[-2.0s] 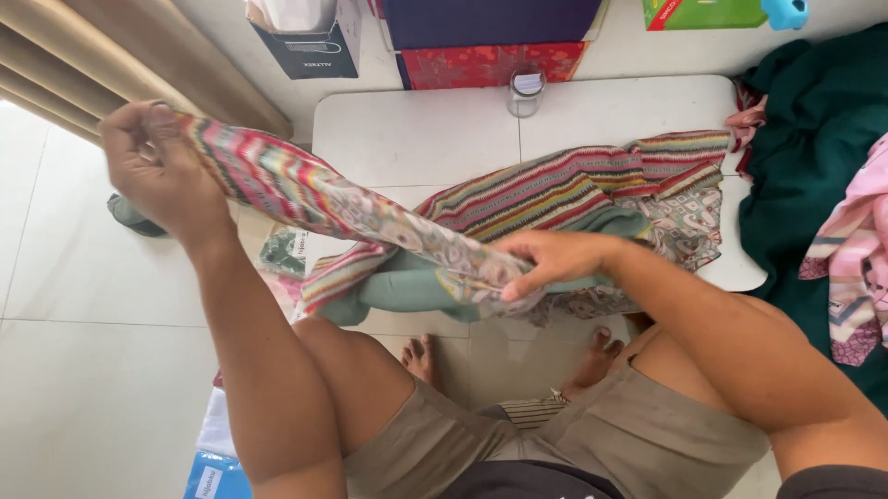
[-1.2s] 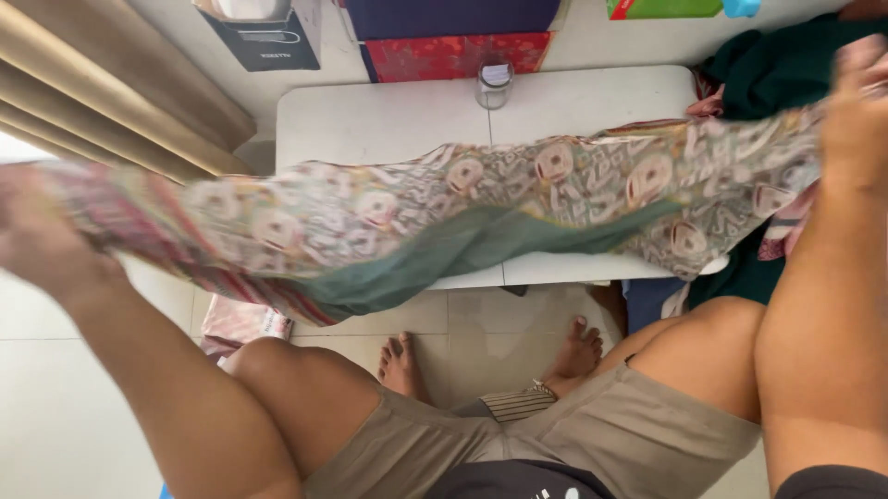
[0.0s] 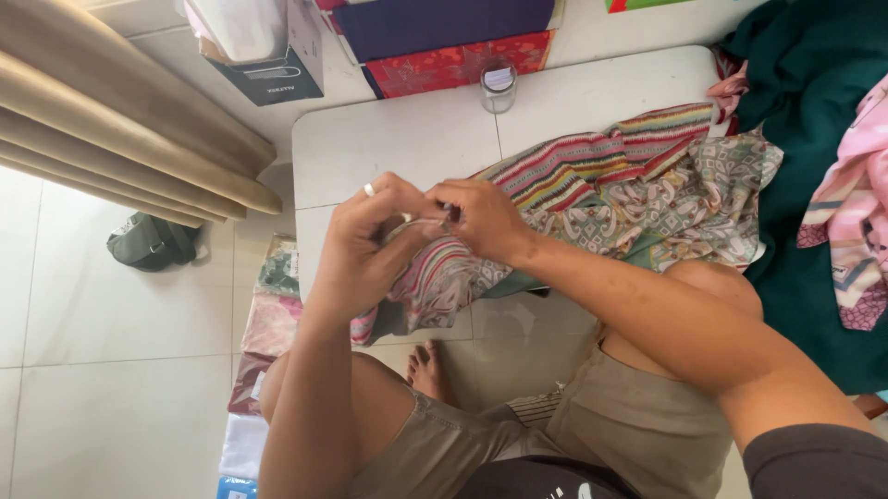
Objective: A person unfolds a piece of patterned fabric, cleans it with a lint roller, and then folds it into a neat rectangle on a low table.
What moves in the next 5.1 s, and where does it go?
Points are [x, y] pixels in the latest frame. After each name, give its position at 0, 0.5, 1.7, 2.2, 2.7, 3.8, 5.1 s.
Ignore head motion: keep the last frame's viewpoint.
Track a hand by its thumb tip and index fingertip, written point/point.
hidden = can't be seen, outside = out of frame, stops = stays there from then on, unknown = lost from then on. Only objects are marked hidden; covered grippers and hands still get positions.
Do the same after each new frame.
striped patterned green scarf: [562, 215] [484, 242] [443, 237] [514, 244] [519, 216] [548, 228] [545, 222]
left hand: [443, 228]/[442, 224] [199, 299]/[208, 294] unknown
right hand: [425, 231]/[429, 217] [475, 150]/[462, 151] [597, 96]/[584, 90] [486, 186]/[488, 187] [598, 118]/[588, 111] [584, 169]/[576, 145] [655, 223]/[666, 220]

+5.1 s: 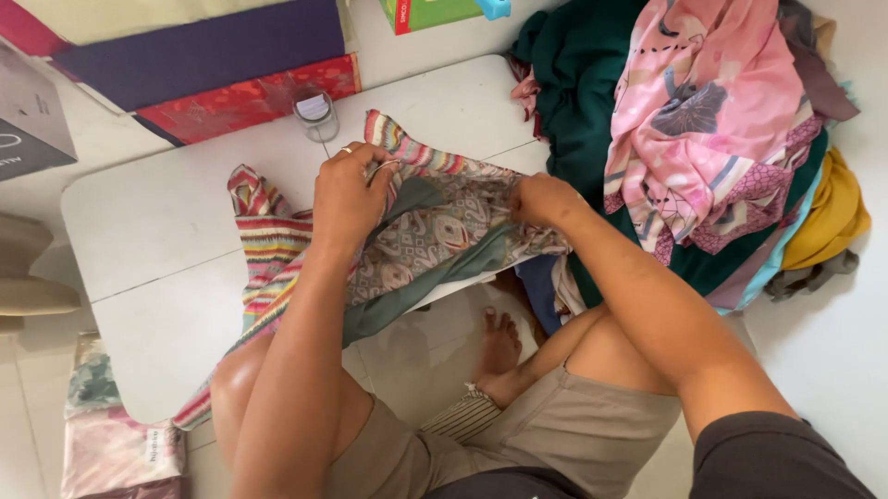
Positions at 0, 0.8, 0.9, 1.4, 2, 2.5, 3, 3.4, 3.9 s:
striped patterned green scarf: [409, 243] [405, 244] [412, 249] [428, 253] [433, 252] [429, 249] [418, 251] [368, 251] [359, 309]
left hand: [393, 167]/[392, 166] [418, 181]/[419, 174] [432, 189]/[434, 181] [445, 207]/[447, 197] [457, 215]/[458, 208] [453, 205]/[457, 199] [413, 209]/[415, 200] outside outside
right hand: [510, 216]/[518, 211] [491, 243]/[484, 242] [469, 254]/[461, 258] [453, 188]/[450, 175] [457, 169]/[459, 160] [466, 167]/[461, 136] [478, 155]/[475, 143] [810, 36]/[809, 30] [713, 72]/[711, 62]

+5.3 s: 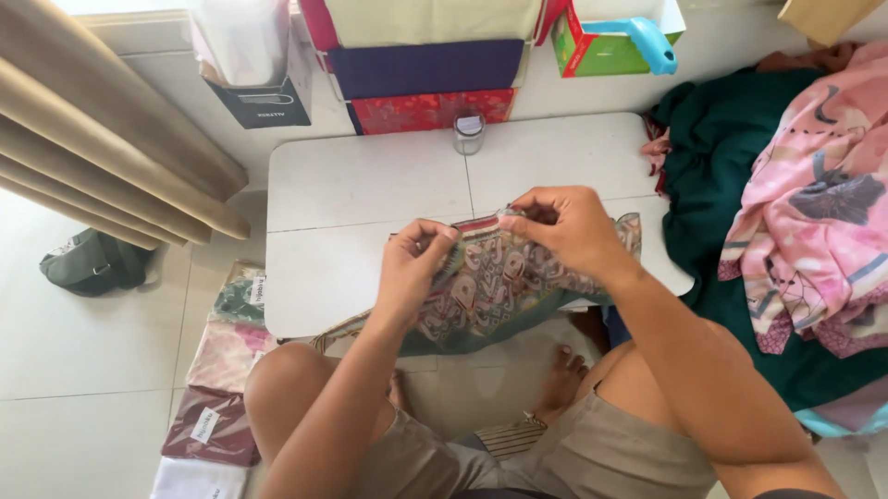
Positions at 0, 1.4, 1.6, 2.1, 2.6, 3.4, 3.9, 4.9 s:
striped patterned green scarf: [493, 291] [482, 287] [474, 294] [473, 283] [508, 327] [434, 304] [434, 276] [459, 265]
left hand: [457, 235]/[454, 235] [479, 244]/[465, 238] [464, 240]/[462, 240] [454, 256]/[449, 253] [518, 436]/[516, 435] [108, 117]/[119, 111] [128, 146]/[140, 137] [390, 200]/[395, 157]
right hand: [507, 223]/[507, 217] [477, 222]/[484, 272] [465, 255]/[465, 230] [484, 331]/[508, 316] [492, 287]/[496, 288] [673, 390]/[677, 406] [624, 209]/[626, 199] [550, 240]/[555, 218]

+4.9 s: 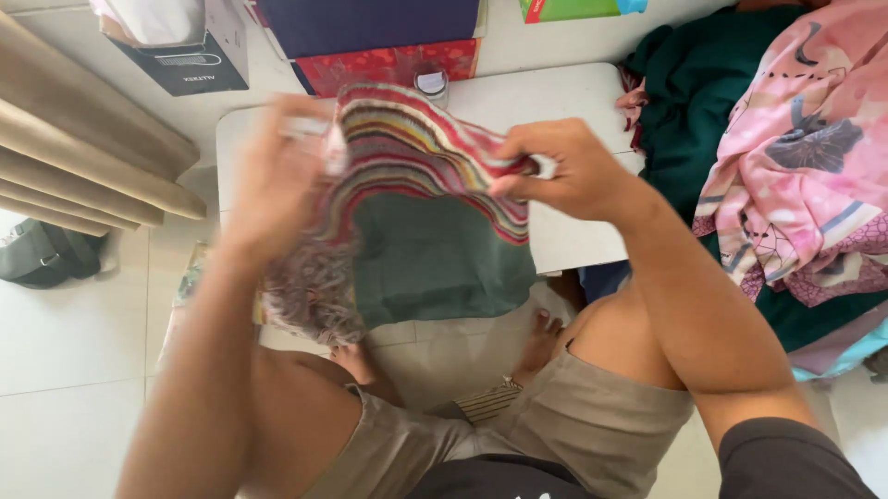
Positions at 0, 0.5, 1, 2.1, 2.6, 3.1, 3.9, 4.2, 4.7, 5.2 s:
striped patterned green scarf: [402, 229] [423, 202] hidden [222, 159] [176, 147] [226, 138] [433, 203] [425, 160] [422, 180] [439, 246]
left hand: [318, 164]/[319, 115] [429, 72]/[402, 79] unknown
right hand: [497, 193]/[502, 169] [476, 177]/[508, 57] [462, 156]/[458, 188] [491, 180]/[472, 141] [503, 155]/[504, 141] [550, 161]/[536, 135] [574, 99]/[578, 70] [737, 37]/[779, 24] [701, 68]/[698, 55] [495, 209]/[494, 128]

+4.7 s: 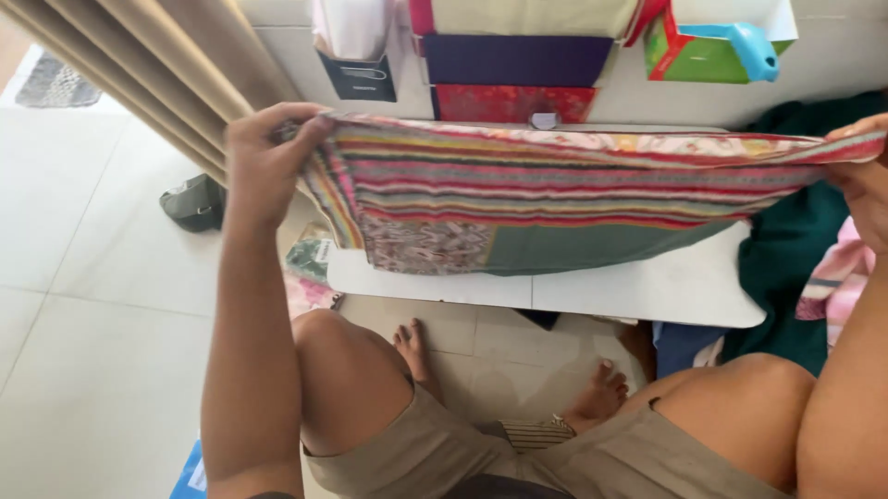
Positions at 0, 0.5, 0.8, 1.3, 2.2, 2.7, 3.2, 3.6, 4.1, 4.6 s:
striped patterned green scarf: [534, 194] [536, 256] [537, 264] [533, 257] [511, 250] [524, 263] [524, 263] [528, 263] [532, 265] [528, 257]
left hand: [327, 123]/[327, 113] [520, 221]/[523, 216] [535, 239]/[537, 216] [502, 205]/[501, 200] [515, 206]/[508, 197] [531, 221]/[526, 219] [551, 237]/[542, 223] [526, 218]/[525, 210] [525, 227]/[524, 216] [514, 199]/[514, 189]
right hand: [839, 143]/[838, 130] [595, 235]/[610, 162] [542, 229]/[540, 213] [559, 212]/[560, 203] [529, 278]/[525, 265] [534, 237]/[536, 224] [542, 226]/[549, 183] [530, 242]/[536, 197] [529, 234]/[526, 226] [525, 236]/[531, 193]

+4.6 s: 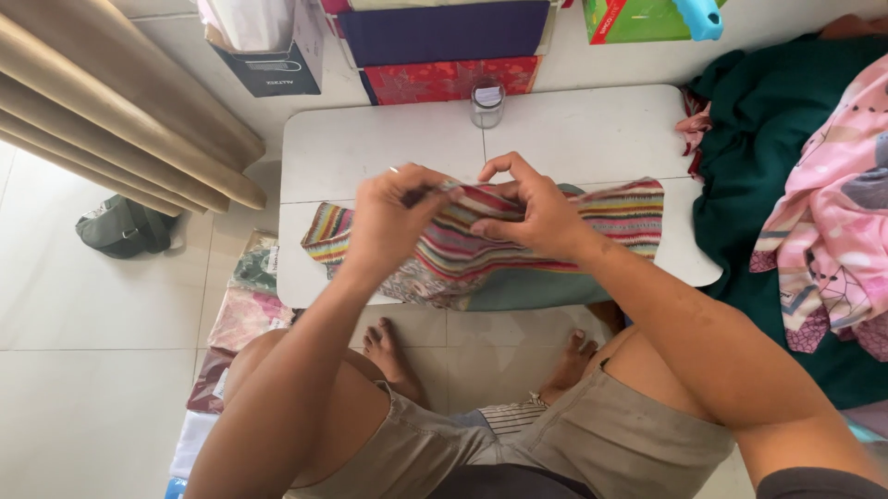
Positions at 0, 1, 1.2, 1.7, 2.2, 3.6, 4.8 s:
striped patterned green scarf: [479, 256] [411, 257] [407, 246] [404, 248] [408, 239] [398, 242] [414, 241]
left hand: [456, 198]/[453, 187] [73, 97]/[74, 107] [103, 126]/[104, 127] [128, 148]/[123, 149] [137, 158]/[132, 158] [137, 152]/[134, 155] [159, 167]/[159, 168]
right hand: [474, 234]/[474, 186] [652, 415]/[689, 404] [609, 307]/[614, 284] [596, 325]/[599, 300] [622, 257]/[617, 245] [586, 276]/[603, 251] [642, 256]/[636, 244]

